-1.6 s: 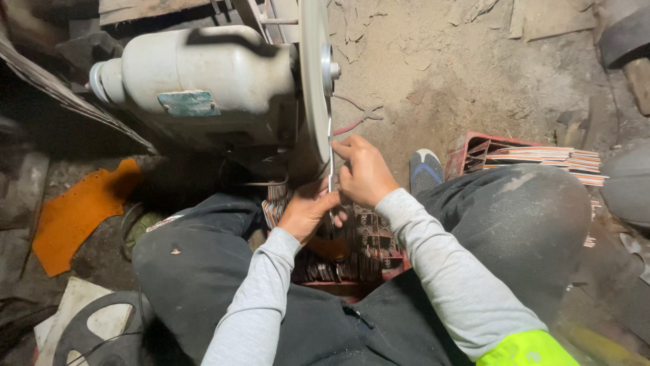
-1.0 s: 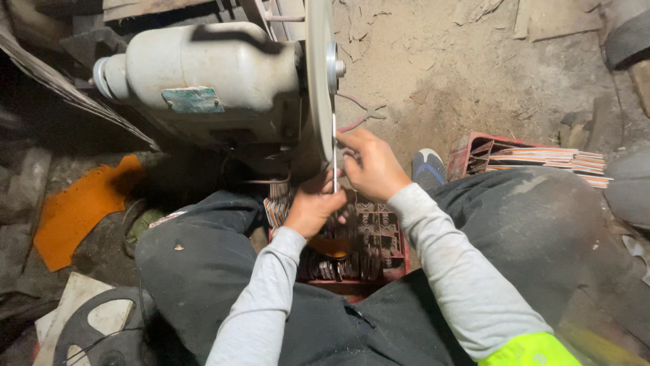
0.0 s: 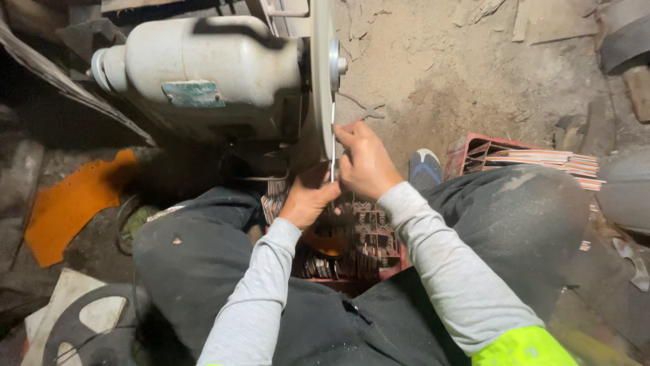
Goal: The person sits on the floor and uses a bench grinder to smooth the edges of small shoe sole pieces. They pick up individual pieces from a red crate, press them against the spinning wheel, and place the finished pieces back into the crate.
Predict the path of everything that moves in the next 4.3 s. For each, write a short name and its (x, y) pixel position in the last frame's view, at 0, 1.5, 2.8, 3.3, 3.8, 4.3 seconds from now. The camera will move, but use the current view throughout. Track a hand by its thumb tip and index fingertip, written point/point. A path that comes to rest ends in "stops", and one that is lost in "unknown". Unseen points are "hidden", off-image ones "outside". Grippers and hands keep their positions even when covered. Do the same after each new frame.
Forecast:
white curved sole piece: (333, 147) (369, 209) (385, 210) stops
orange curved sole piece: (327, 244) (340, 235) (342, 144) (344, 173) (339, 145) (346, 160)
left hand: (343, 186)/(345, 170) (326, 230)/(327, 226) (346, 181)/(348, 186) (345, 215)/(341, 204) (345, 191)/(347, 187) (345, 202)/(337, 191)
right hand: (349, 155)/(336, 128) (388, 214)/(396, 206) (353, 146)/(341, 123) (361, 173)/(347, 156) (357, 152)/(341, 128) (366, 165)/(351, 143)

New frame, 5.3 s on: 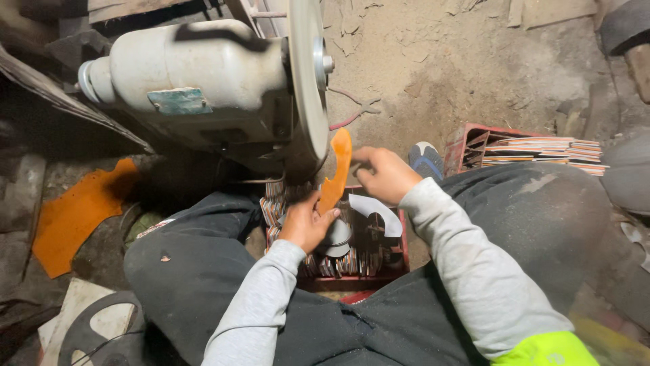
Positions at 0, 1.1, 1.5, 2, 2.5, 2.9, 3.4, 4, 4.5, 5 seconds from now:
orange curved sole piece: (338, 171) (345, 175) (333, 138) (346, 190) (359, 192) (339, 145) (333, 143) (341, 154) (332, 150) (340, 169)
left hand: (339, 213)/(330, 198) (340, 219)/(330, 204) (342, 177)/(342, 180) (355, 232)/(348, 229) (358, 234)/(334, 185) (353, 188)/(343, 169) (342, 179)/(342, 169) (355, 197)/(339, 172) (341, 194)/(346, 183) (357, 208)/(339, 181)
right hand: (363, 171)/(348, 156) (366, 182)/(350, 170) (351, 147)/(334, 116) (360, 208)/(338, 167) (390, 184)/(382, 171) (355, 140)/(340, 127) (356, 154)/(336, 124) (363, 154)/(345, 136) (350, 165)/(332, 138) (365, 162)/(352, 156)

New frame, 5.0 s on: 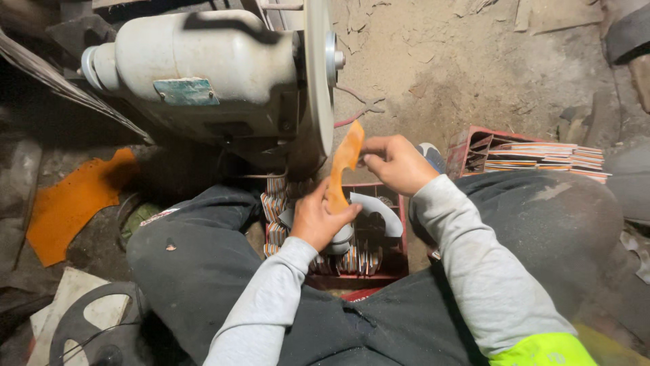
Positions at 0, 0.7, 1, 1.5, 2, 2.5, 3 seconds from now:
orange curved sole piece: (341, 167) (331, 149) (332, 172) (330, 142) (333, 176) (362, 183) (340, 134)
left hand: (357, 206)/(340, 179) (340, 193)/(345, 184) (346, 215)/(326, 183) (339, 184)/(345, 174) (345, 219)/(318, 186) (348, 209)/(365, 200) (345, 183)/(340, 162)
right hand: (367, 161)/(353, 154) (352, 166)/(335, 144) (364, 177)/(351, 162) (347, 152)/(330, 130) (366, 189)/(354, 172) (367, 167)/(360, 165) (356, 132)/(347, 127)

